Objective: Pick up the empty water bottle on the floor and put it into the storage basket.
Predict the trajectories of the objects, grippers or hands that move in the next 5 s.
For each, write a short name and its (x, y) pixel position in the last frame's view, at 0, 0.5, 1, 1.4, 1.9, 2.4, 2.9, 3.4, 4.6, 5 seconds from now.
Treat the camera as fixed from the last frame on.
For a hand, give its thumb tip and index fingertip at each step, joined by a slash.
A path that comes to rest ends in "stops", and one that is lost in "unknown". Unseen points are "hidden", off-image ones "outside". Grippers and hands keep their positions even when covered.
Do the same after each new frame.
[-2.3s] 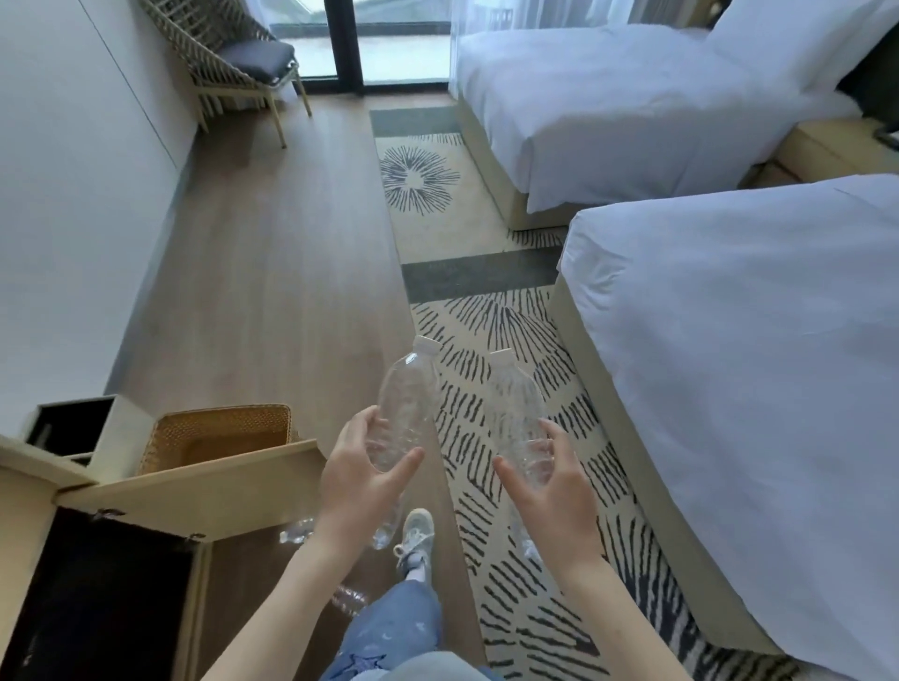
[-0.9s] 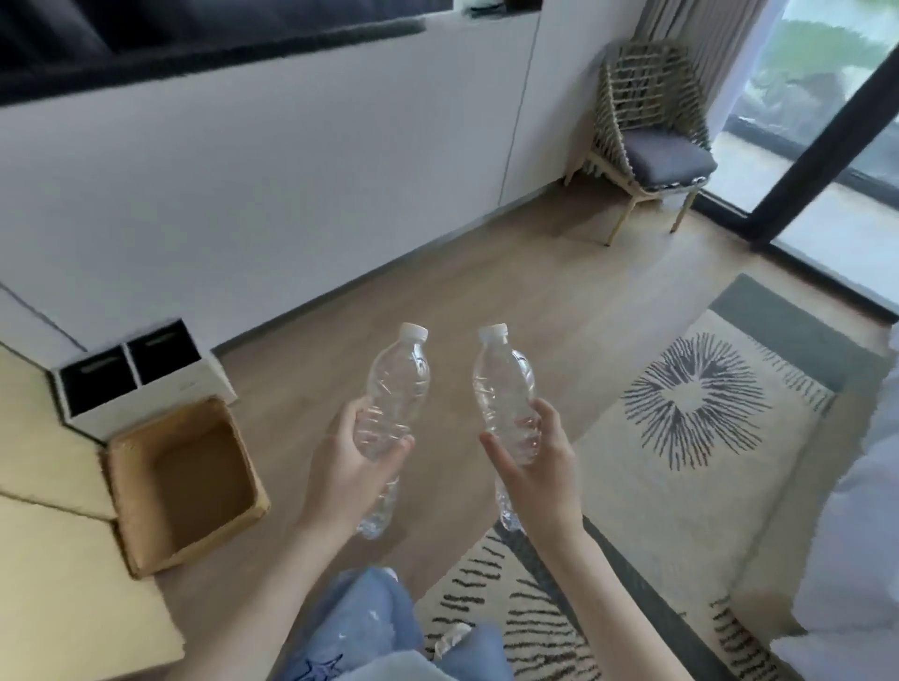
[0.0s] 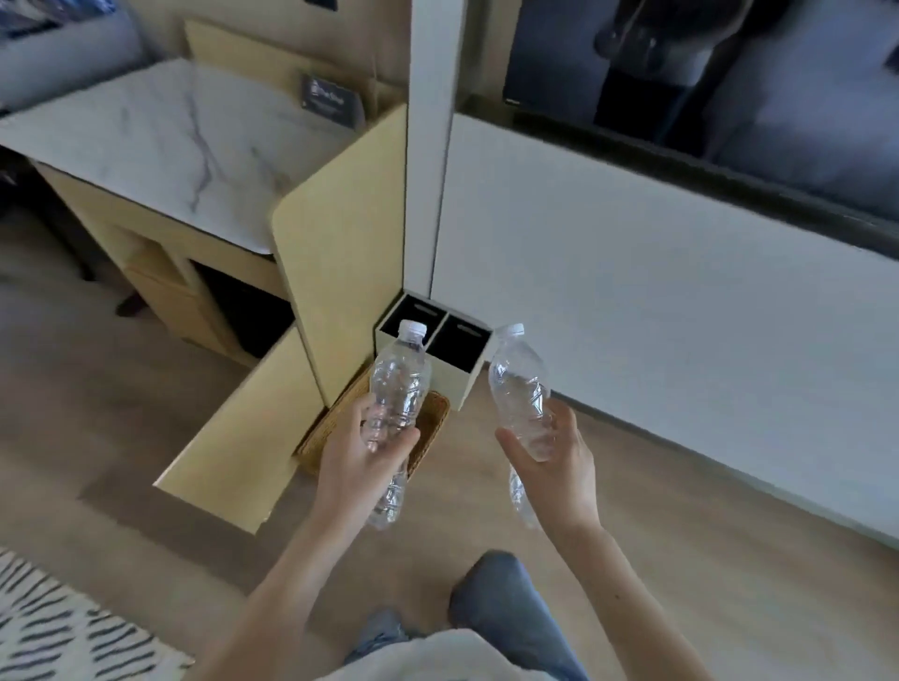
clear empty plastic bottle: (395, 421) (371, 343) (357, 395) (359, 448) (363, 465) (368, 456) (368, 456) (368, 456) hidden hidden
clear empty plastic bottle: (524, 421) (441, 302) (388, 368) (375, 431) (376, 449) (377, 442) (377, 442) (377, 442) hidden hidden
left hand: (417, 432)/(389, 402) (381, 355)/(361, 357) (366, 398)/(354, 408) (363, 444)/(349, 458) (370, 463)/(355, 477) (367, 454)/(352, 465) (356, 357)/(346, 355) (361, 285)/(319, 283) outside outside
right hand: (500, 433)/(533, 409) (431, 315)/(438, 294) (381, 376)/(386, 362) (369, 439)/(372, 425) (373, 457)/(377, 442) (376, 432)/(378, 421) (365, 327)/(362, 323) (384, 253)/(365, 244) (28, 578)/(20, 553) outside

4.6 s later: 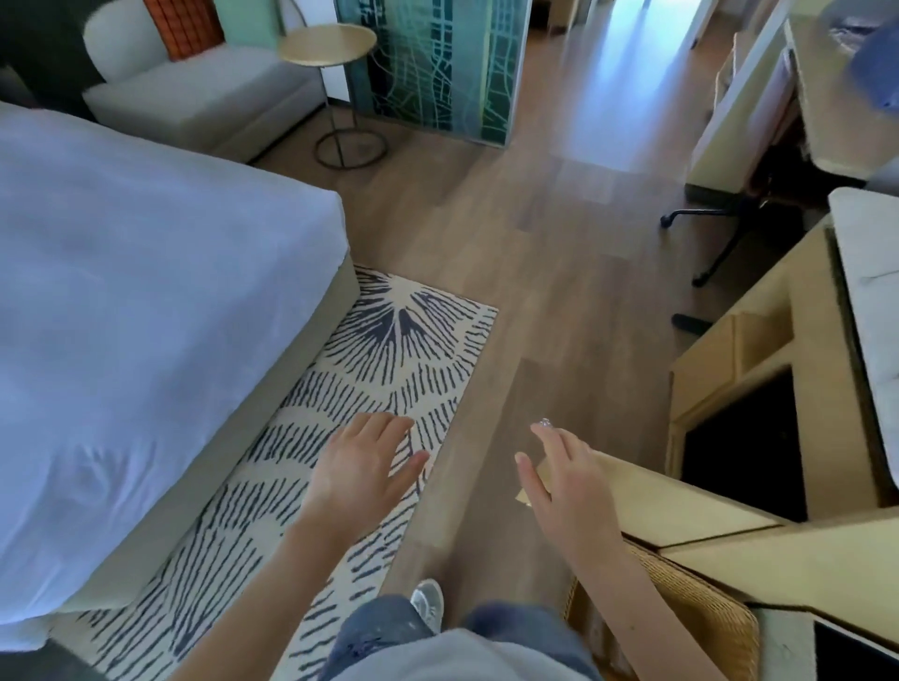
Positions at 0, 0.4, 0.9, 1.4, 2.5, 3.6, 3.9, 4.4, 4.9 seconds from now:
clear empty plastic bottle: hidden (558, 444) (558, 444) (558, 444) (558, 444) (566, 453) (596, 414) (760, 262) (801, 167)
clear empty plastic bottle: hidden hidden (564, 499) (564, 499) (564, 499) (563, 489) (599, 450) (772, 300) (804, 218)
left hand: (419, 449)/(404, 432) (453, 334)/(441, 330) (586, 191)/(577, 196) (680, 227)/(683, 233) (567, 439)/(579, 441) (562, 454)/(573, 450) (593, 416)/(606, 413) (760, 269)/(787, 257) (793, 184)/(840, 153)
right hand: (520, 457)/(531, 435) (541, 353)/(553, 344) (664, 251)/(684, 253) (696, 303)/(713, 320) (563, 469)/(570, 485) (561, 481)/(562, 501) (589, 441)/(602, 465) (752, 301)/(799, 324) (780, 233)/(840, 235)

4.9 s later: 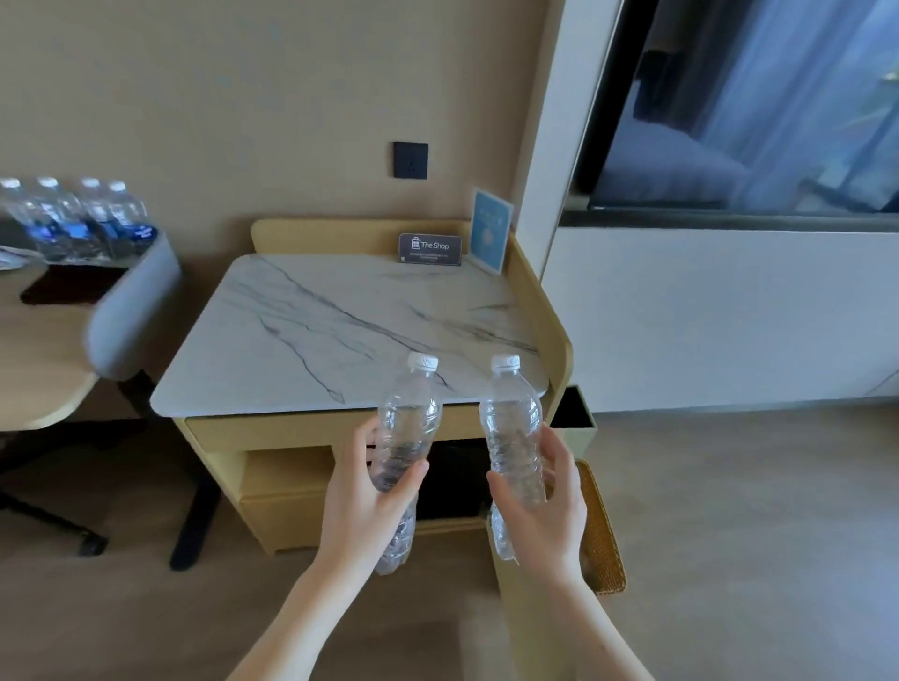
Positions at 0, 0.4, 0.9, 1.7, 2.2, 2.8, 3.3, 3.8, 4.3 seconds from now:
clear empty plastic bottle: (403, 458) (489, 481) (742, 564) (878, 500) (755, 358) (693, 351) (626, 449) (554, 510) (546, 519)
clear empty plastic bottle: (513, 455) (611, 525) (898, 647) outside (814, 345) (680, 317) (604, 402) (551, 487) (545, 499)
left hand: (425, 465)/(390, 419) (507, 499)/(485, 444) (765, 586)/(732, 519) outside/(850, 465) (770, 362)/(731, 342) (688, 346)/(674, 347) (621, 439)/(610, 455) (549, 502)/(545, 519) (542, 510)/(538, 529)
right hand: (490, 475)/(540, 426) (580, 540)/(644, 507) (847, 648)/outside outside (808, 359)/(818, 329) (680, 331)/(668, 306) (612, 415)/(597, 395) (555, 495)/(539, 481) (548, 504)/(534, 494)

